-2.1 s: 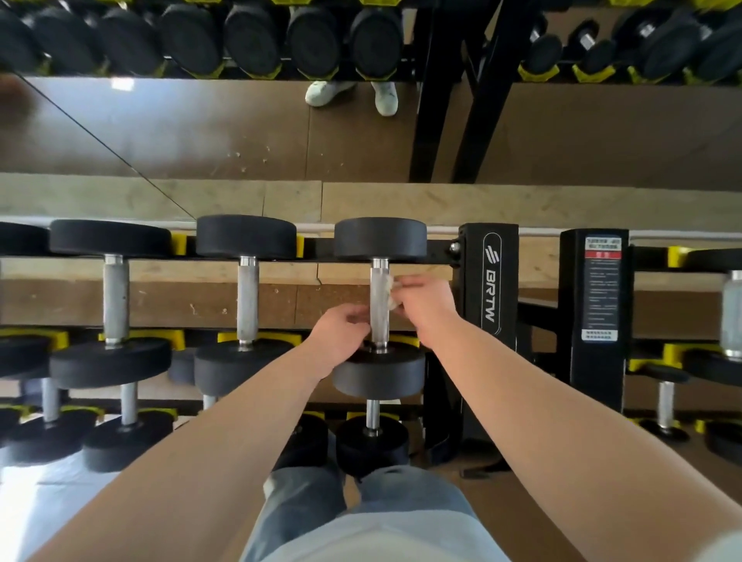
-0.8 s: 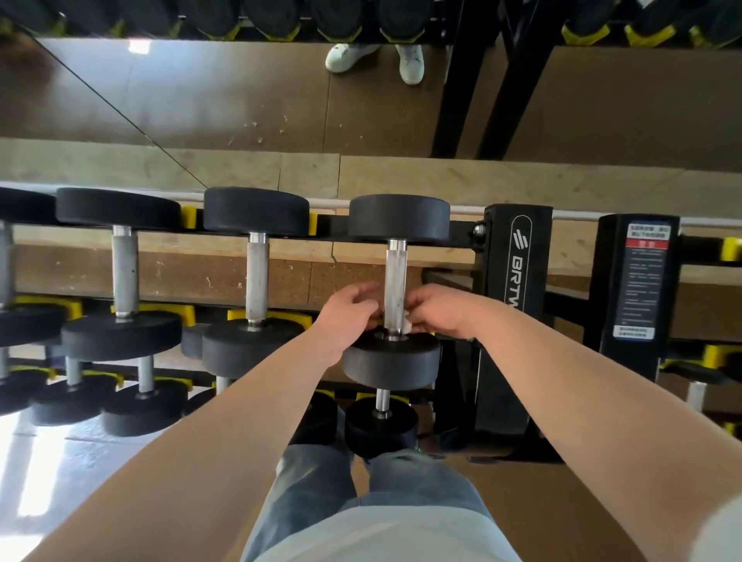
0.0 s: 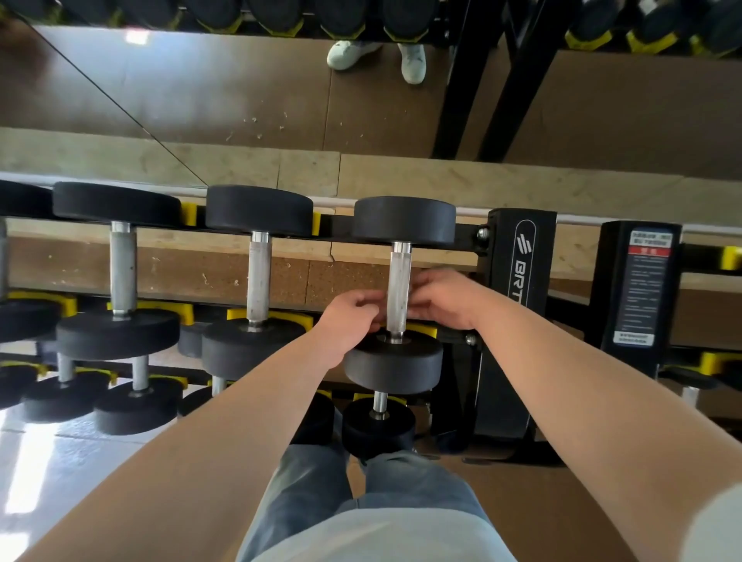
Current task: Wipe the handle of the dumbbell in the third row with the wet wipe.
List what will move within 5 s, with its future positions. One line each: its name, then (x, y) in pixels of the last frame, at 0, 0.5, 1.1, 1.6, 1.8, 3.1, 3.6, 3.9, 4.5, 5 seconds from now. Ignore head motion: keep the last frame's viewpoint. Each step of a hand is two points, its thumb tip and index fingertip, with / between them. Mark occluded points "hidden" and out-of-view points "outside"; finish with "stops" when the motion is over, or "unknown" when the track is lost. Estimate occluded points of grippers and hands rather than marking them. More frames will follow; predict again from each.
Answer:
white wet wipe: (399, 295) (411, 311) (416, 278) (396, 306) (405, 264) hidden (405, 293) (415, 271) (390, 285) (393, 293)
left hand: (374, 308)/(381, 292) (378, 307)/(386, 292) (386, 304)/(389, 286) (377, 309)/(388, 289) (375, 313)/(386, 289) (364, 313)/(380, 294) (368, 312)/(384, 297) (370, 312)/(387, 298) (394, 293)/(393, 286) (382, 318)/(386, 324)
right hand: (405, 300)/(389, 289) (410, 317)/(403, 317) (407, 279)/(409, 280) (392, 305)/(397, 306) (405, 264)/(403, 257) (379, 317)/(382, 318) (407, 289)/(408, 304) (417, 252)/(411, 246) (395, 285)/(394, 282) (420, 315)/(409, 291)

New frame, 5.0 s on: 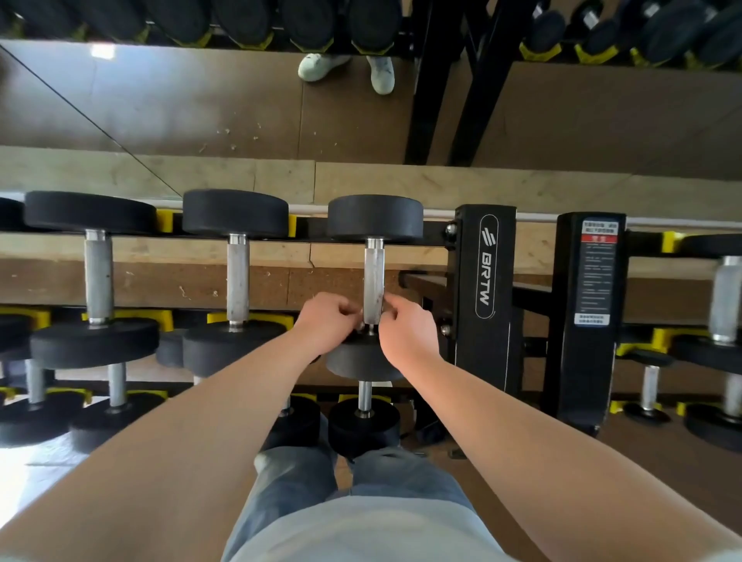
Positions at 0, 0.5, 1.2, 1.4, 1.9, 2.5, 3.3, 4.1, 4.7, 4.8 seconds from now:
white wet wipe: (368, 287) (372, 295) (386, 298) (383, 289) (372, 315) (359, 310) hidden (385, 294) (358, 265) (358, 254)
left hand: (360, 313)/(363, 318) (376, 295)/(373, 293) (388, 299)/(385, 296) (387, 286)/(385, 285) (375, 314)/(367, 314) (359, 301)/(366, 297) (366, 279)/(375, 270) (372, 294)/(384, 286) (354, 270)/(362, 259) (359, 255)/(365, 244)
right hand: (394, 306)/(383, 286) (390, 306)/(376, 301) (391, 308)/(376, 311) (393, 308)/(375, 306) (386, 306)/(375, 298) (391, 308)/(389, 282) (392, 309)/(404, 268) (392, 309)/(398, 273) stops

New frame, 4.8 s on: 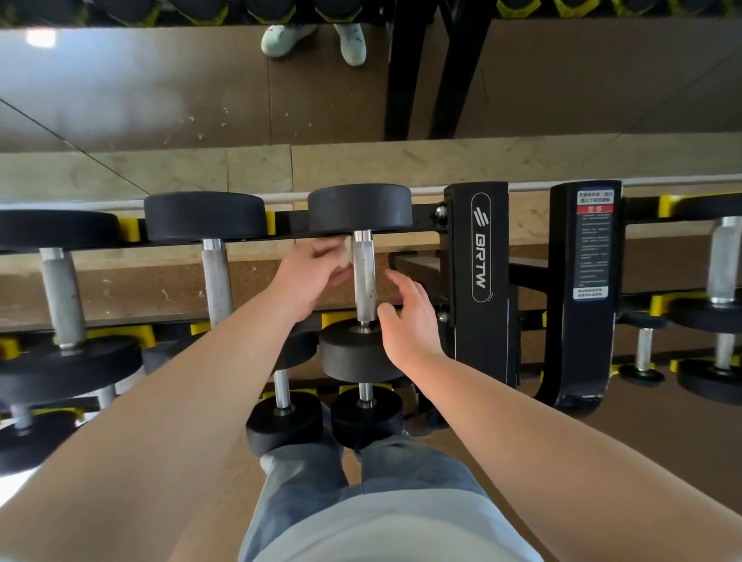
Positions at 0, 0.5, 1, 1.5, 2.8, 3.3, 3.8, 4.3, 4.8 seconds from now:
white wet wipe: (345, 248) (360, 250) (372, 299) (379, 307) (376, 287) (378, 297) (351, 269) (352, 304) (367, 324)
left hand: (347, 250)/(352, 237) (368, 250)/(363, 248) (370, 299)/(366, 289) (354, 306)/(354, 282) (350, 309)/(354, 284) (337, 298)/(347, 273) (347, 269)/(353, 268) (353, 302)/(354, 297) (366, 323)/(370, 320)
right hand: (387, 303)/(389, 267) (386, 303)/(389, 266) (367, 306)/(366, 287) (383, 308)/(369, 295) (386, 289)/(370, 292) (379, 303)/(359, 292) (388, 294)/(363, 265) (396, 297)/(372, 279) (391, 296)/(372, 286)

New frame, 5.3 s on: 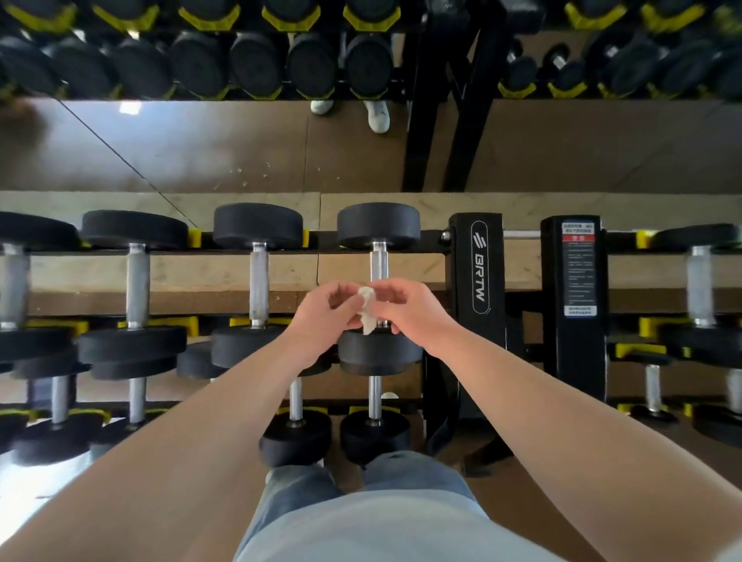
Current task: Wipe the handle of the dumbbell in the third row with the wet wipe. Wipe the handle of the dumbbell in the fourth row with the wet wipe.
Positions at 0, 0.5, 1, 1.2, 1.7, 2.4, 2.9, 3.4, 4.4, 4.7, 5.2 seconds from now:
white wet wipe: (368, 308) (346, 369) (368, 431) (366, 447) (372, 446) (378, 381) (376, 385) (383, 386) (384, 388) (383, 405) (375, 411)
left hand: (364, 295)/(365, 290) (341, 377)/(347, 363) (346, 425)/(360, 432) (352, 433)/(366, 431) (376, 452)/(376, 444) (374, 386)/(377, 376) (372, 394)/(377, 379) (372, 393)/(379, 380) (371, 391)/(383, 388) stops
right hand: (367, 302)/(365, 291) (363, 349)/(360, 339) (376, 428)/(370, 419) (389, 454)/(368, 468) (376, 442)/(376, 436) (375, 383)/(376, 381) (375, 383)/(374, 378) (384, 386)/(377, 381) (383, 389)/(378, 384) (383, 408)/(381, 407) (373, 412)/(373, 405)

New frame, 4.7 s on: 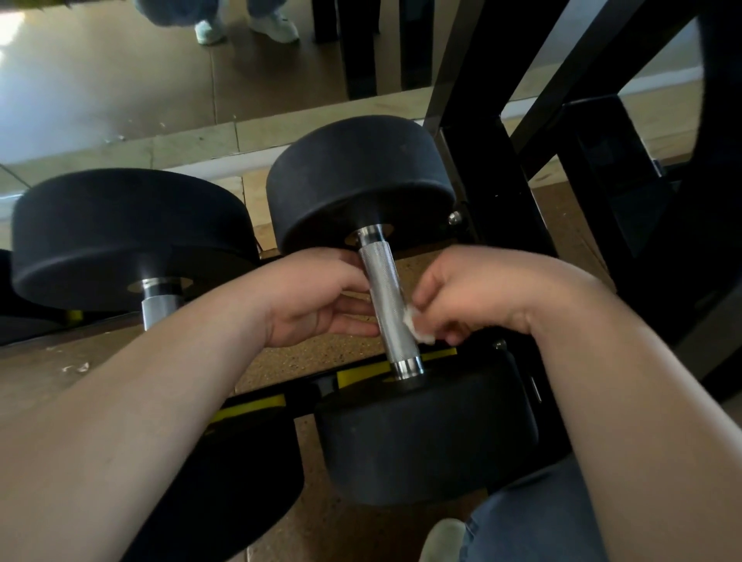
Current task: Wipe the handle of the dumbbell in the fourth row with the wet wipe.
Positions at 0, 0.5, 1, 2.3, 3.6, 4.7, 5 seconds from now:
white wet wipe: (416, 324) (400, 337) (403, 330) (395, 274) (355, 262) (382, 330) (366, 299)
left hand: (372, 292)/(400, 277) (374, 292)/(402, 277) (357, 291)/(397, 276) (377, 276)/(398, 263) (364, 261)/(364, 255) (385, 325)/(382, 308) (373, 306)/(394, 288)
right hand: (420, 332)/(413, 332) (394, 341)/(391, 319) (398, 334)/(389, 318) (409, 273)/(378, 257) (408, 277)/(379, 280) stops

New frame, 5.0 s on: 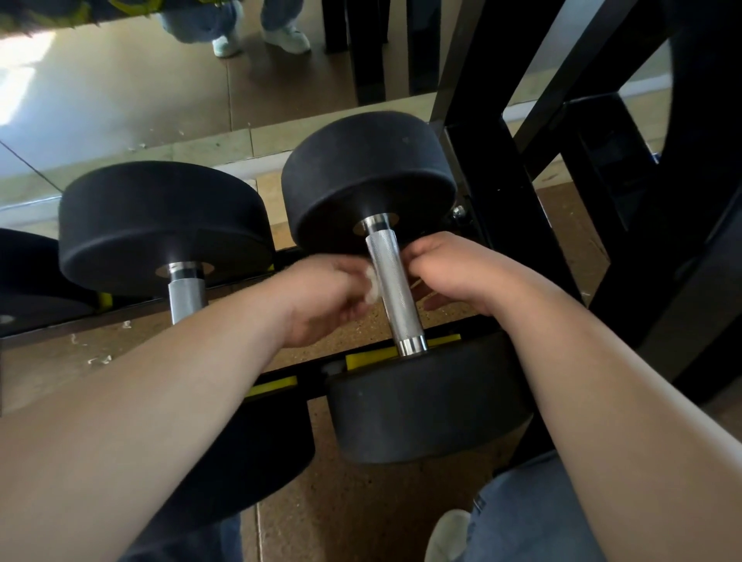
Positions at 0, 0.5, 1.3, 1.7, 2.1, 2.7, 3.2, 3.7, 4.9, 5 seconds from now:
white wet wipe: (371, 285) (373, 281) (401, 280) (406, 301) (396, 295) (384, 280) (391, 282) (381, 265) (419, 301) (426, 324)
left hand: (378, 292)/(397, 276) (383, 293)/(409, 270) (401, 284)/(392, 284) (398, 341)/(405, 335) (392, 300)/(405, 296) (369, 264)/(372, 248) (373, 281)/(388, 277) (374, 271)/(389, 273) (372, 290)/(398, 283) (370, 315)/(397, 311)
right hand: (412, 269)/(382, 273) (418, 262)/(389, 258) (411, 263)/(391, 270) (410, 268)/(397, 285) (389, 271)/(377, 256) (380, 277)/(377, 268) (392, 311)/(390, 300) (368, 275)/(368, 254) (418, 306)/(394, 300) (427, 330)/(407, 328)

